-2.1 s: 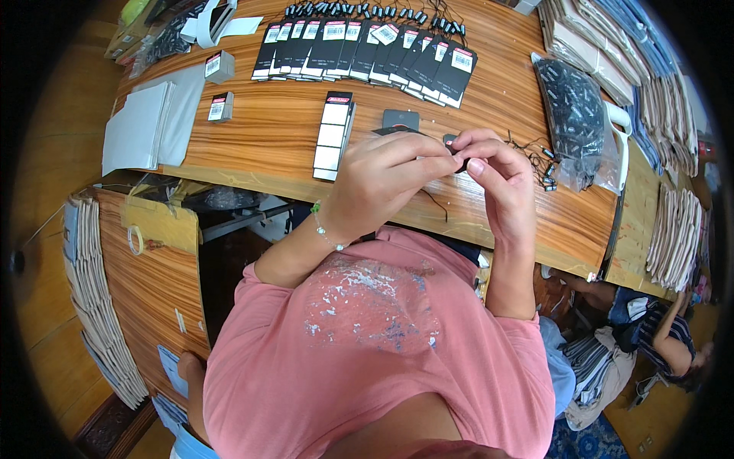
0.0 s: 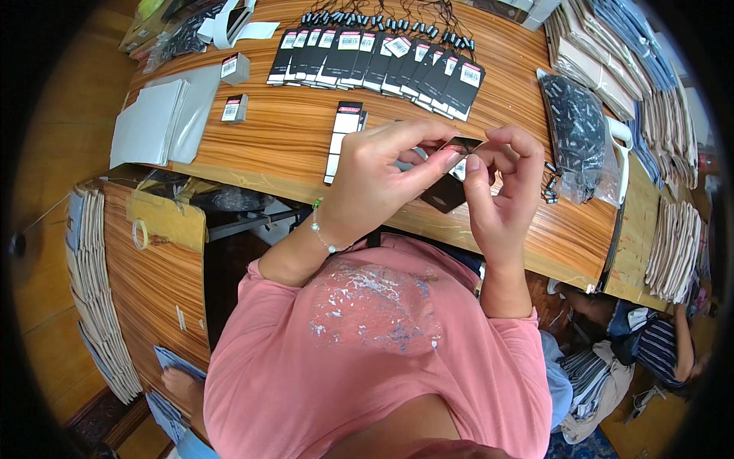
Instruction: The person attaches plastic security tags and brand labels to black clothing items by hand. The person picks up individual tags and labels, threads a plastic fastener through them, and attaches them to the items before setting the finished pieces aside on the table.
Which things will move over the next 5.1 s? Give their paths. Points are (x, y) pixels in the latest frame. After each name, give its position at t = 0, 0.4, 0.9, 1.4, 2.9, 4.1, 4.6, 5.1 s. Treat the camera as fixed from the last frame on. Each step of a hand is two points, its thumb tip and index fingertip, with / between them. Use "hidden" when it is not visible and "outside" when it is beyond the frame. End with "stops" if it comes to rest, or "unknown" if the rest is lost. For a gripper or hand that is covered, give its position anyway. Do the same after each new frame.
bundle of black hang tags: (450, 178) (449, 182) (450, 188) (449, 194) (452, 199) (444, 177) (435, 178) (434, 190)
black cord with plastic seal: (473, 156) (469, 150) (470, 153) (475, 150) (513, 162) (424, 146) (438, 147) (437, 162)
left hand: (444, 155)/(452, 135) (448, 165)/(450, 144) (454, 172)/(456, 150) (456, 170)/(465, 153) (461, 196)/(438, 141) (437, 154)/(440, 142) (437, 159)/(437, 126) (438, 174)/(442, 150)
right hand: (472, 159)/(493, 133) (470, 157)/(490, 132) (475, 156)/(492, 132) (474, 155)/(492, 131) (592, 160)/(577, 144) (495, 169)/(499, 148) (461, 172)/(474, 143) (458, 181)/(473, 145)

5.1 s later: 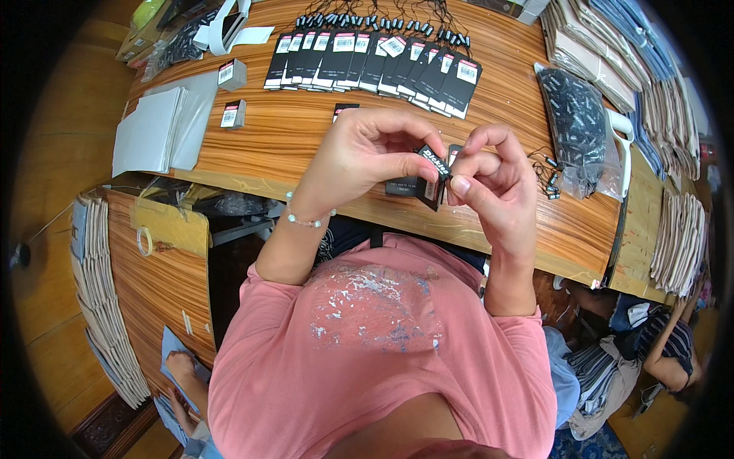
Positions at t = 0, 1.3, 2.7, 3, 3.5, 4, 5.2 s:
bundle of black hang tags: (431, 190) (432, 198) (427, 196) (441, 181) (420, 178) (345, 57) (357, 63)
black cord with plastic seal: (434, 162) (443, 172) (447, 170) (477, 127) (489, 120) (367, 17) (369, 22)
left hand: (434, 175)/(438, 150) (442, 177)/(448, 156) (438, 184)/(449, 156) (445, 164)/(434, 116) (432, 170)/(443, 128) (354, 43)/(356, 25) (364, 50)/(360, 30)
right hand: (455, 181)/(470, 144) (457, 194)/(459, 178) (473, 183)/(468, 153) (483, 141)/(459, 144) (521, 96)/(497, 96) outside outside

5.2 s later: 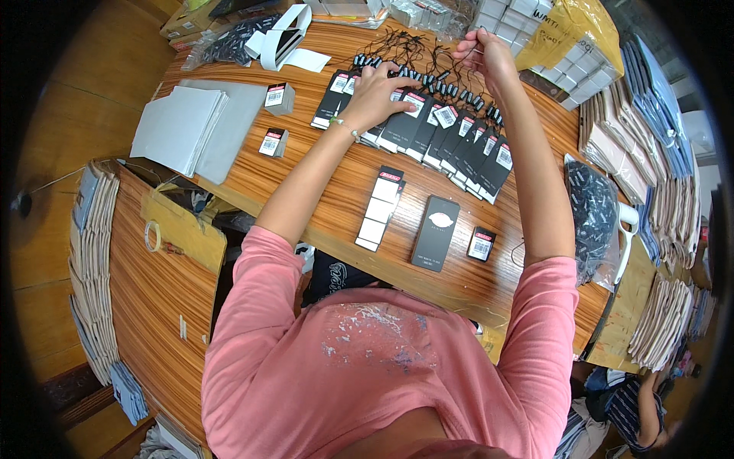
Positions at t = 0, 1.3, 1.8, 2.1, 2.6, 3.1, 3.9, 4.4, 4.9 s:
long tag with white panels: (378, 208) (378, 208) (406, 216) (420, 221) (439, 248) (431, 237) (453, 290) (492, 318) (484, 315)
dark Dickies logo tag: (435, 233) (435, 233) (435, 233) (438, 239) (476, 285) (469, 261) (490, 303) (512, 324) (504, 320)
small barcode tag: (481, 243) (481, 243) (481, 243) (484, 241) (465, 263) (443, 237) (472, 295) (498, 321) (488, 318)
left hand: (415, 109)/(416, 87) (382, 201)/(380, 174) (431, 228)/(434, 197) (428, 216)/(428, 187) (444, 247)/(451, 227) (434, 230)/(434, 195) (466, 286)/(478, 278) (498, 307)/(507, 307) (487, 307)/(495, 307)
right hand: (481, 32)/(467, 36) (485, 78)/(478, 67) (482, 249)/(491, 228) (485, 241)/(494, 226) (469, 260)/(483, 242) (576, 280)/(577, 277) (547, 298)/(546, 289) (536, 291)/(539, 287) (522, 291)/(526, 288)

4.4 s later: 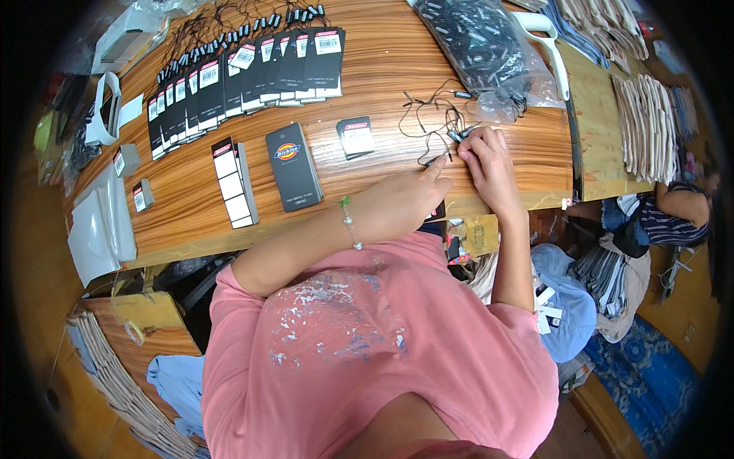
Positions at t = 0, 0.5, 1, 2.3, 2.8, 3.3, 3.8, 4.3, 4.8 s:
long tag with white panels: (432, 210) (421, 212) (415, 212) (399, 213) (376, 192) (335, 136) (328, 150) (333, 157) (339, 138)
dark Dickies logo tag: (435, 211) (423, 213) (417, 213) (401, 214) (375, 194) (329, 141) (320, 156) (325, 163) (331, 143)
small barcode tag: (432, 212) (418, 215) (412, 214) (404, 211) (378, 187) (324, 136) (314, 146) (316, 148) (321, 147)
black cord with plastic seal: (456, 137) (449, 133) (445, 129) (439, 140) (441, 140) (325, 150) (293, 160) (293, 155) (299, 148)
left hand: (422, 196)/(435, 191) (409, 203)/(421, 198) (406, 200)/(416, 195) (405, 203)/(413, 193) (370, 181)/(379, 162) (324, 130)/(313, 100) (322, 139)/(309, 111) (329, 145)/(318, 114) (329, 151)/(330, 119)
right hand: (466, 153)/(467, 148) (446, 163)/(447, 156) (446, 163)/(442, 159) (479, 156)/(464, 145) (475, 127)/(468, 121) (380, 128)/(377, 113) (357, 129)/(353, 124) (353, 131)/(348, 126) (363, 137)/(363, 131)

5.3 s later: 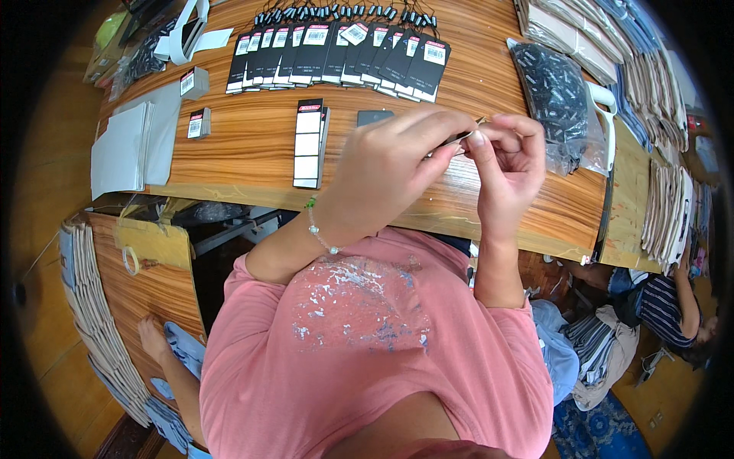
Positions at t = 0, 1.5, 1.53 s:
long tag with white panels: (454, 140) (408, 162) (413, 173)
dark Dickies logo tag: (455, 141) (412, 163) (417, 175)
small barcode tag: (458, 141) (420, 162) (424, 173)
black cord with plastic seal: (479, 122) (462, 137) (463, 147)
left hand: (448, 145)/(464, 126) (413, 164)/(421, 133) (407, 162)/(414, 129)
right hand: (475, 136)/(492, 122) (538, 122)/(546, 93) (536, 130)/(543, 102)

